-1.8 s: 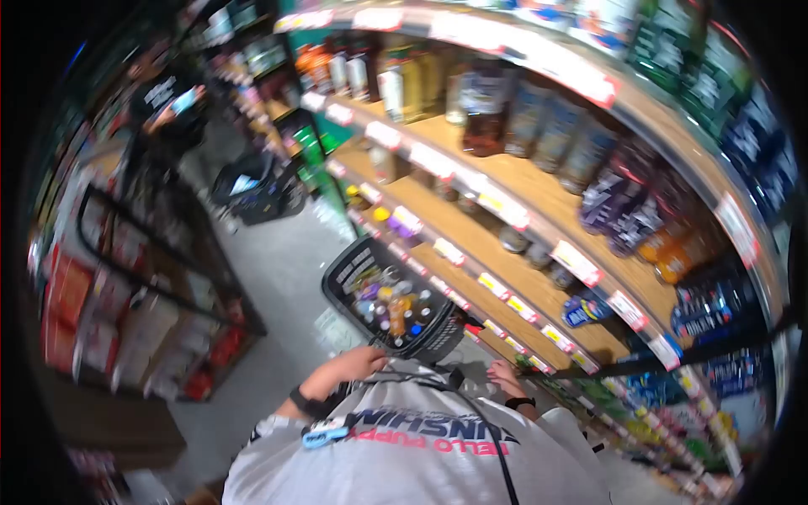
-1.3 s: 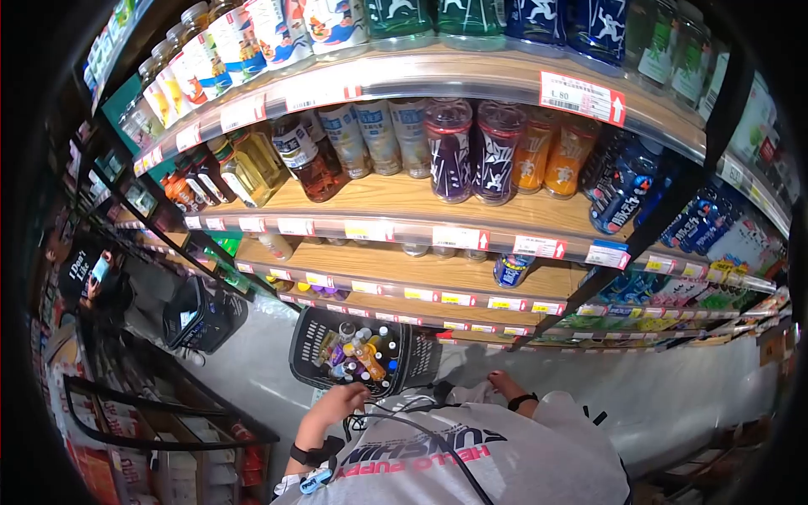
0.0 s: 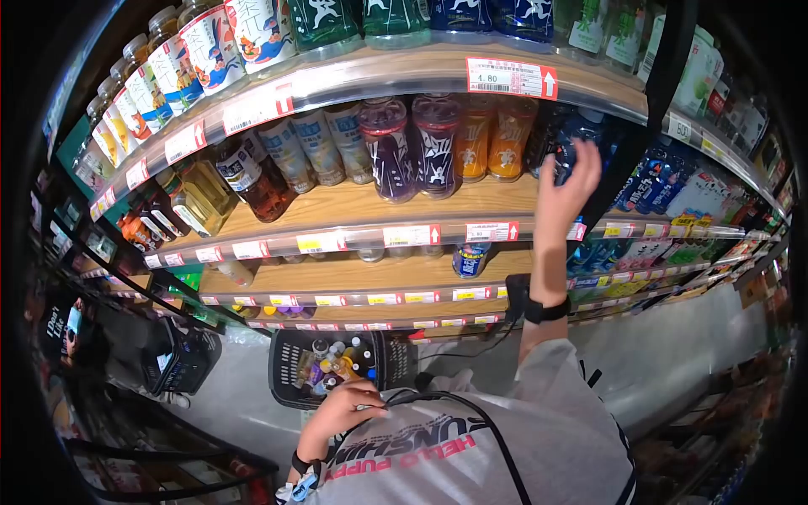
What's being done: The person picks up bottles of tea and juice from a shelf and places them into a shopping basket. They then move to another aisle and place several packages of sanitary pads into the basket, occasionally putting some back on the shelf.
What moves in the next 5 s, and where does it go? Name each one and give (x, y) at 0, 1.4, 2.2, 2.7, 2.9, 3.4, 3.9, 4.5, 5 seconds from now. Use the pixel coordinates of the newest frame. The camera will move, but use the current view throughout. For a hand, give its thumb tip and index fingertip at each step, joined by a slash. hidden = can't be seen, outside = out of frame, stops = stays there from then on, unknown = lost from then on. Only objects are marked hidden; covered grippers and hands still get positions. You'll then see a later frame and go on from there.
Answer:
blue drink bottle: (579, 149) (350, 378) (323, 370) (358, 370) stops
left hand: (385, 416)/(384, 406) (347, 393)/(345, 364) (317, 387)/(316, 375) (335, 402)/(336, 397) (329, 405)/(330, 400) (287, 416)/(285, 411) (348, 464)/(344, 465) (351, 450)/(351, 449) (329, 469)/(329, 470)
right hand: (550, 156)/(575, 140) (351, 360)/(352, 357) (325, 375)/(327, 380) (355, 378)/(362, 383) (350, 385)/(353, 382) (370, 383)/(369, 381) (421, 363)/(423, 365) (444, 362)/(447, 361) (410, 374)/(409, 373)

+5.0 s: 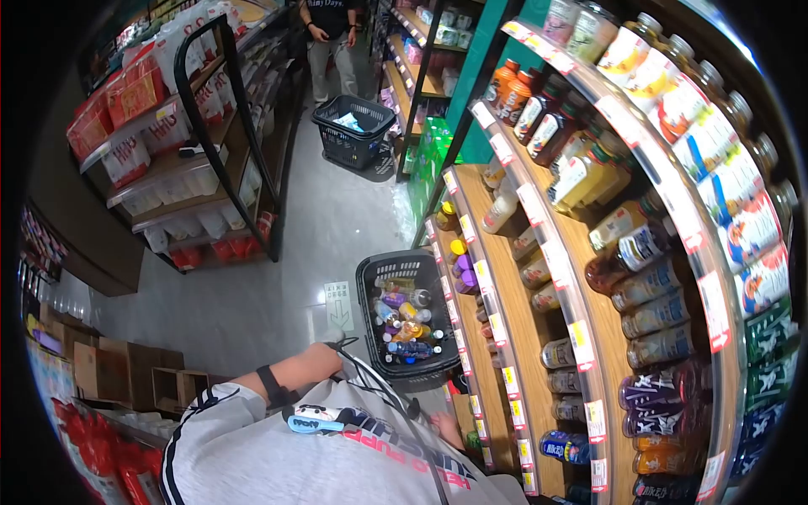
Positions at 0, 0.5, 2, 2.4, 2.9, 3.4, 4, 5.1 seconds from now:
left hand: (332, 379)/(329, 378) (248, 273)/(254, 272) (352, 84)/(355, 87) (359, 74)/(359, 75) (361, 86)/(361, 88) (366, 90)/(362, 92) (389, 63)/(387, 67) (328, 66)/(326, 69)
right hand: (435, 414)/(435, 411) (370, 306)/(368, 315) (414, 144)/(414, 149) (419, 93)/(422, 95) (426, 83)/(427, 85) (434, 90)/(433, 92) (437, 105)/(435, 109) (371, 76)/(371, 79)

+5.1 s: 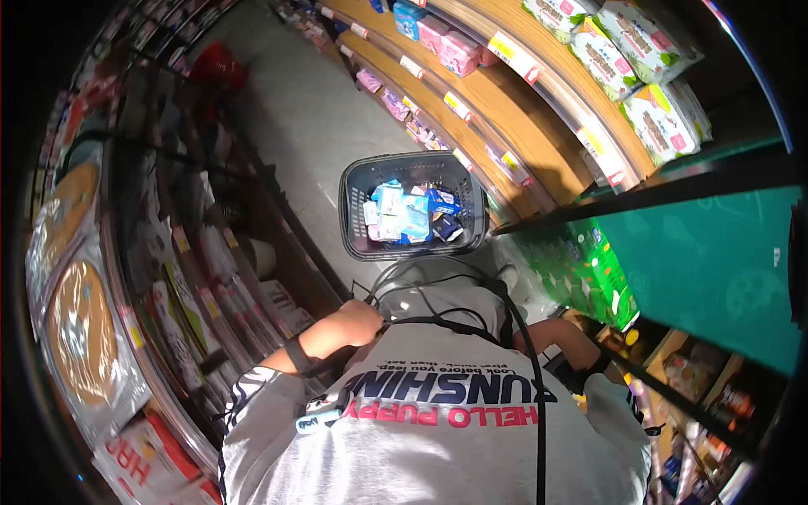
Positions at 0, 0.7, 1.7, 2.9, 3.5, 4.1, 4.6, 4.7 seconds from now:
black shopping basket of sanitary pads: (413, 206) (413, 206) (413, 206) (413, 206) (413, 206) (413, 206) (392, 205) (393, 207)
left hand: (368, 334)/(365, 331) (373, 339)/(370, 333) (327, 297)/(322, 289) (282, 233)/(285, 234) (278, 238)/(283, 238) (298, 217)/(299, 218) (337, 239)/(330, 237) (338, 239)/(329, 237)
right hand: (522, 360)/(520, 356) (511, 347)/(514, 345) (485, 325)/(483, 324) (430, 319)/(428, 318) (439, 304)/(438, 303) (444, 302)/(445, 303) (444, 231)/(465, 222) (447, 229)/(464, 221)

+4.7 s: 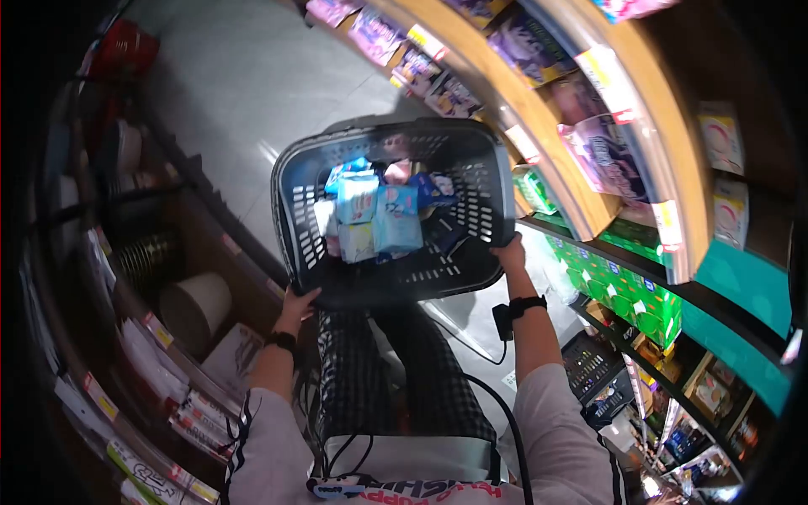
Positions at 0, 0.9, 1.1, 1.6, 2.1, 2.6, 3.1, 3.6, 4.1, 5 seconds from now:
black shopping basket of sanitary pads: (394, 212) (436, 212) (440, 212) (444, 200) stops
light blue sanitary pad pack: (398, 223) (398, 223) (398, 223) (437, 193) hidden hidden hidden hidden hidden hidden
left hand: (319, 291)/(302, 282) (335, 211)/(313, 180) (339, 209)/(315, 181) (347, 182)/(323, 140) unknown
right hand: (490, 251)/(512, 236) (489, 299)/(517, 294) (446, 260)/(472, 231) (447, 194)/(478, 172) unknown

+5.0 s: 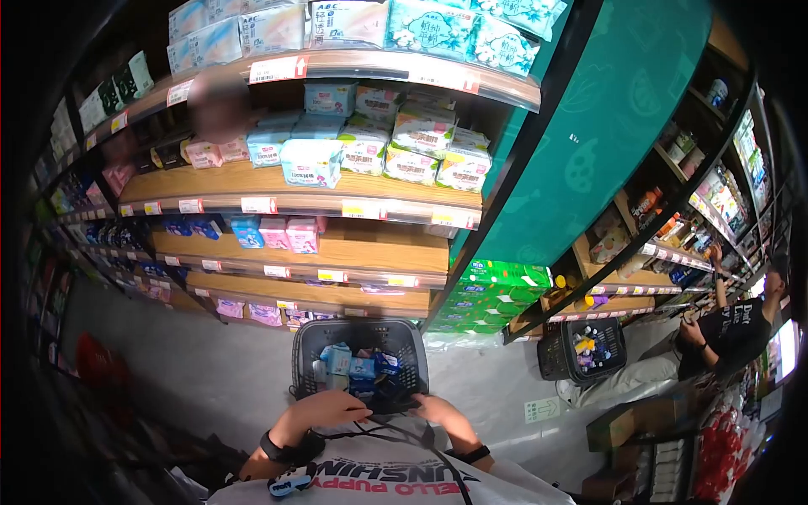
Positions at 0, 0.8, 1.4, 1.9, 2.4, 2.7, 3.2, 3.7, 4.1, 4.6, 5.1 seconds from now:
light blue sanitary pad pack: (338, 361) (338, 361) (338, 361) (344, 365) (305, 325) (295, 307) (252, 262) (236, 273) (231, 178) (257, 163) (266, 163)
left hand: (369, 413)/(364, 419) (415, 447)/(407, 453) (385, 468)/(390, 470) (371, 466)/(379, 465) (321, 407)/(330, 404) (287, 344)/(254, 300) (231, 285)/(208, 241) (222, 294)/(217, 234) (209, 203)/(208, 168) (239, 176)/(240, 160) (241, 182)/(237, 160)
right hand: (411, 411)/(413, 395) (426, 416)/(426, 403) (361, 387)/(364, 381) (337, 358)/(353, 349) (316, 308)/(312, 313) (324, 279)/(313, 288) (294, 292)/(292, 278) (239, 294)/(243, 240) (234, 193)/(263, 160) (314, 176)/(316, 149) (323, 191)/(340, 161)

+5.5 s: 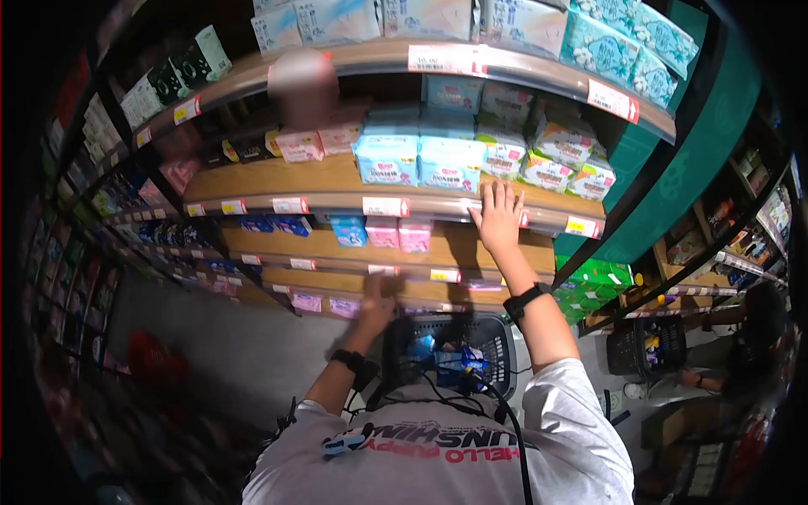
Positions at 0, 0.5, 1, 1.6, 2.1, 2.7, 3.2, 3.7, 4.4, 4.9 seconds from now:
bright blue sanitary pad pack: (448, 362) (448, 362) (448, 362) (437, 359) (416, 368) (363, 340) (288, 285) (298, 270) (301, 250) (306, 227)
left hand: (391, 299)/(380, 274) (365, 391)/(364, 389) (445, 412)/(444, 411) (413, 406)/(412, 403) (419, 373)/(399, 364) (356, 349)/(331, 325) (260, 292)/(246, 248) (275, 295)/(255, 241) (297, 365)/(298, 358) (304, 375)/(303, 371)
right hand: (471, 207)/(488, 184) (471, 215)/(471, 193) (465, 278)/(462, 264) (442, 368)/(443, 346) (433, 381)/(419, 349) (498, 352)/(501, 337) (371, 309)/(373, 286) (309, 292)/(337, 237) (306, 259)/(309, 228) (328, 285)/(318, 264)

